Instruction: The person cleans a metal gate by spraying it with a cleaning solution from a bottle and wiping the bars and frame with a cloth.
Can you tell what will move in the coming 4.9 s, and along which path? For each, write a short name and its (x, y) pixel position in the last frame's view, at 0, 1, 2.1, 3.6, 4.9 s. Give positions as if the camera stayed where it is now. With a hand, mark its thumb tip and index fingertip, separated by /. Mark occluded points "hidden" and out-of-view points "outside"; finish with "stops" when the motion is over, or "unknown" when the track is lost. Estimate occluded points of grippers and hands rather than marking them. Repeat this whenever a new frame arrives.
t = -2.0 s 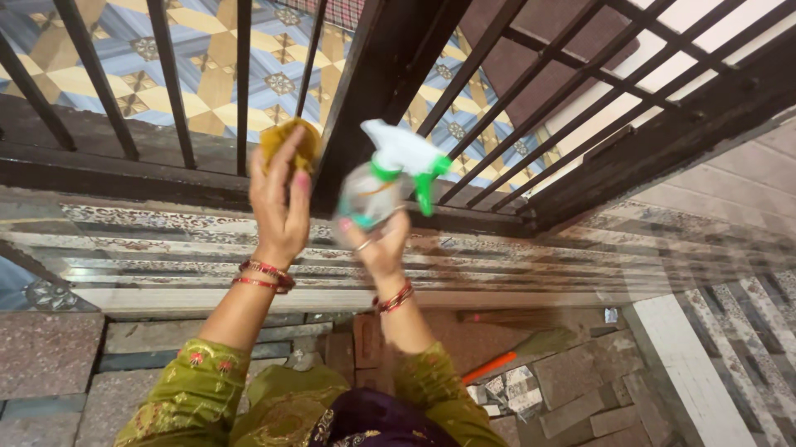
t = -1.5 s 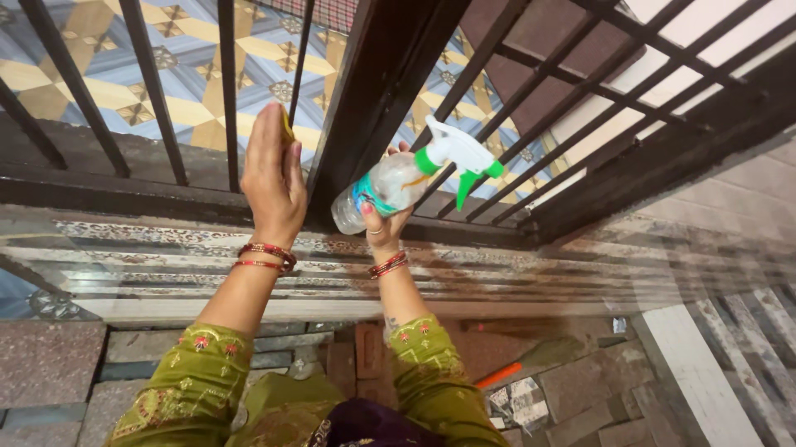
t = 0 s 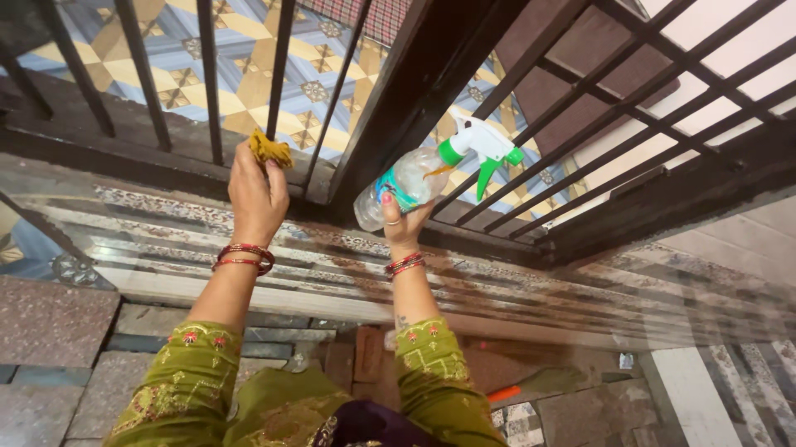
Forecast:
clear spray bottle with white and green trigger: (419, 176) (422, 176) (424, 174) (428, 190) (397, 204)
yellow cloth: (269, 150) (228, 127) (155, 86) (93, 85) (97, 85)
left hand: (267, 159)/(256, 142) (223, 133)/(206, 113) (159, 104)/(142, 78) (94, 97)/(67, 72) (96, 99)/(77, 88)
right hand: (387, 197)/(413, 168) (386, 196)/(416, 168) (385, 195)/(421, 166) (386, 202)/(423, 187) (358, 213)/(413, 200)

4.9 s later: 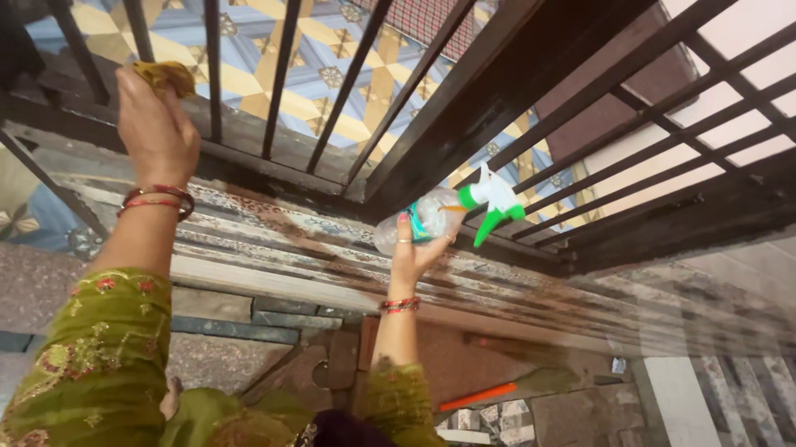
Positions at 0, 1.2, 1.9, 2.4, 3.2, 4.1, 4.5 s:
clear spray bottle with white and green trigger: (440, 211) (300, 141) (293, 141) stops
yellow cloth: (165, 78) (58, 6) outside (20, 57) (74, 62) (164, 99) (191, 80)
left hand: (164, 93)/(148, 81) (63, 21)/outside outside (22, 67)/outside (86, 75)/(46, 30) (158, 102)/(137, 70) (196, 94)/(165, 47)
right hand: (402, 217)/(456, 208) (250, 161)/(330, 137) (249, 159)/(322, 132) (250, 162)/(323, 134) (250, 161)/(321, 132) (251, 165)/(325, 133) (253, 166)/(329, 136)

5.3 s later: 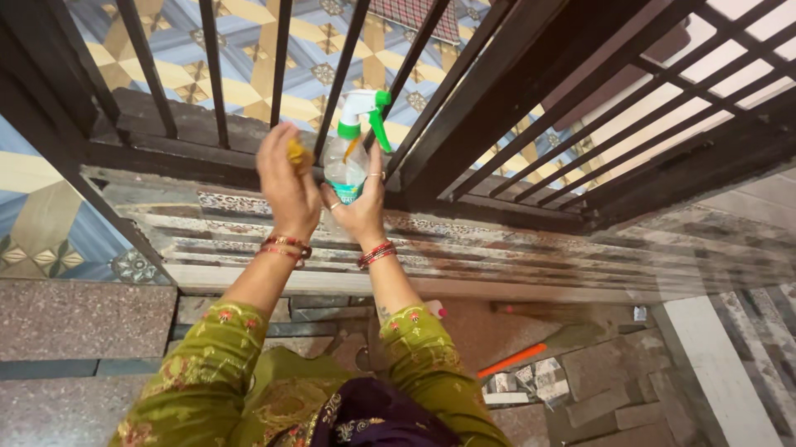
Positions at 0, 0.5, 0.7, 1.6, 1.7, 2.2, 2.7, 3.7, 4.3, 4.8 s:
clear spray bottle with white and green trigger: (347, 155) (408, 189) (410, 172) (431, 182) (428, 183) (457, 194) (453, 199) (381, 189) (329, 156) (279, 141)
yellow cloth: (297, 153) (331, 123) (327, 144) (376, 140) (372, 147) (423, 143) (414, 150) hidden (407, 134) (386, 161)
left hand: (301, 155)/(289, 122) (337, 130)/(327, 98) (331, 149)/(318, 115) (379, 148)/(371, 111) (375, 156)/(367, 118) (419, 156)/(418, 114) (408, 163)/(410, 117) (393, 230)/(399, 177) (361, 185)/(328, 126) (314, 153)/(267, 107)
right hand: (321, 186)/(379, 141) (373, 201)/(431, 175) (378, 190)/(430, 159) (399, 200)/(445, 167) (399, 200)/(442, 168) (422, 208)/(469, 178) (424, 212)/(469, 183) (402, 193)/(399, 169) (407, 144)/(432, 126) (388, 169)/(412, 143)

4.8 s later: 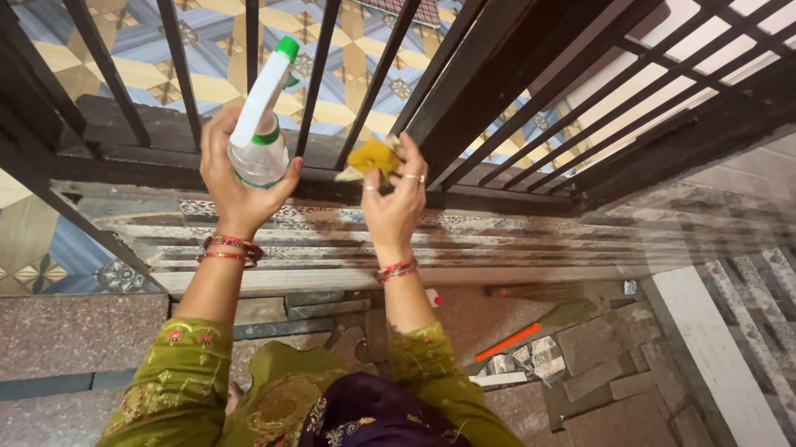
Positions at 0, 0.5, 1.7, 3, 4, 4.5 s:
clear spray bottle with white and green trigger: (259, 147) (252, 133) (211, 133) (201, 122) stops
yellow cloth: (372, 159) (338, 152) (294, 164) (302, 114) (337, 157) (399, 126)
left hand: (297, 156)/(244, 113) (289, 146)/(244, 117) (251, 142)/(187, 109) (240, 143)/(195, 104) (242, 144)/(198, 112) (244, 146)/(202, 117)
right hand: (375, 167)/(397, 139) (328, 162)/(337, 141) (297, 179)/(291, 149) (308, 142)/(294, 117) (341, 178)/(334, 155) (395, 152)/(394, 125)

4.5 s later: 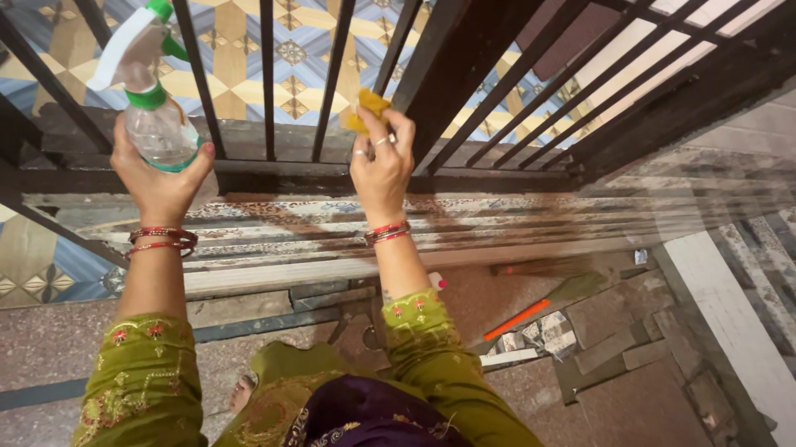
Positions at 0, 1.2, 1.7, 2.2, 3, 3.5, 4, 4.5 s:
clear spray bottle with white and green trigger: (159, 124) (152, 124) (151, 129) (155, 130) (35, 123) (37, 121) outside outside
yellow cloth: (367, 112) (289, 164) (242, 179) (210, 164) (145, 137) (124, 127) (17, 71) (67, 156)
left hand: (207, 145)/(159, 117) (194, 146)/(139, 105) (192, 151)/(136, 106) (195, 153)/(139, 107) (104, 144)/(23, 100) (98, 145)/(31, 108) (29, 151)/outside (14, 156)/outside
right hand: (366, 139)/(361, 111) (302, 182)/(289, 153) (258, 193)/(241, 162) (228, 183)/(207, 152) (171, 170)/(138, 131) (152, 167)/(118, 139) (68, 125)/outside (96, 184)/(72, 163)

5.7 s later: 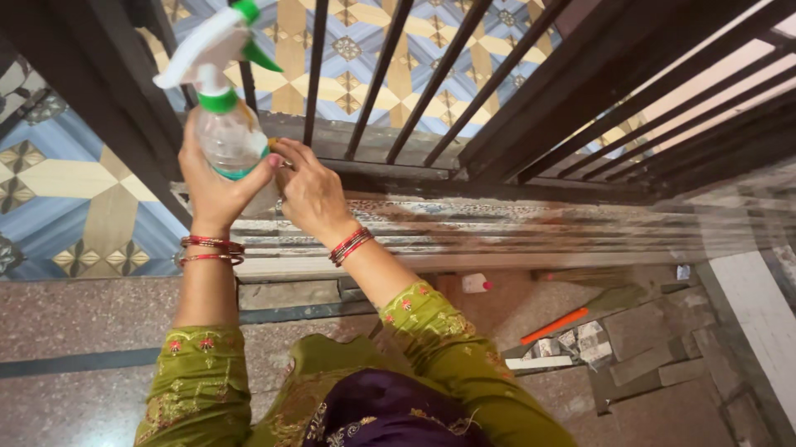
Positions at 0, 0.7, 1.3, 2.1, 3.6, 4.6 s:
clear spray bottle with white and green trigger: (229, 130) (270, 130) (266, 128) stops
yellow cloth: (274, 148) (309, 135) (366, 116) (417, 120) (514, 139) (434, 181)
left hand: (280, 155)/(228, 105) (301, 151)/(267, 111) (305, 151)/(265, 110) (306, 148)/(267, 111) (303, 150)/(269, 118) (299, 152)/(263, 114)
right hand: (286, 176)/(277, 165) (320, 164)/(309, 141) (374, 145)/(361, 114) (425, 147)/(419, 119) (495, 168)/(503, 135) (431, 201)/(431, 174)

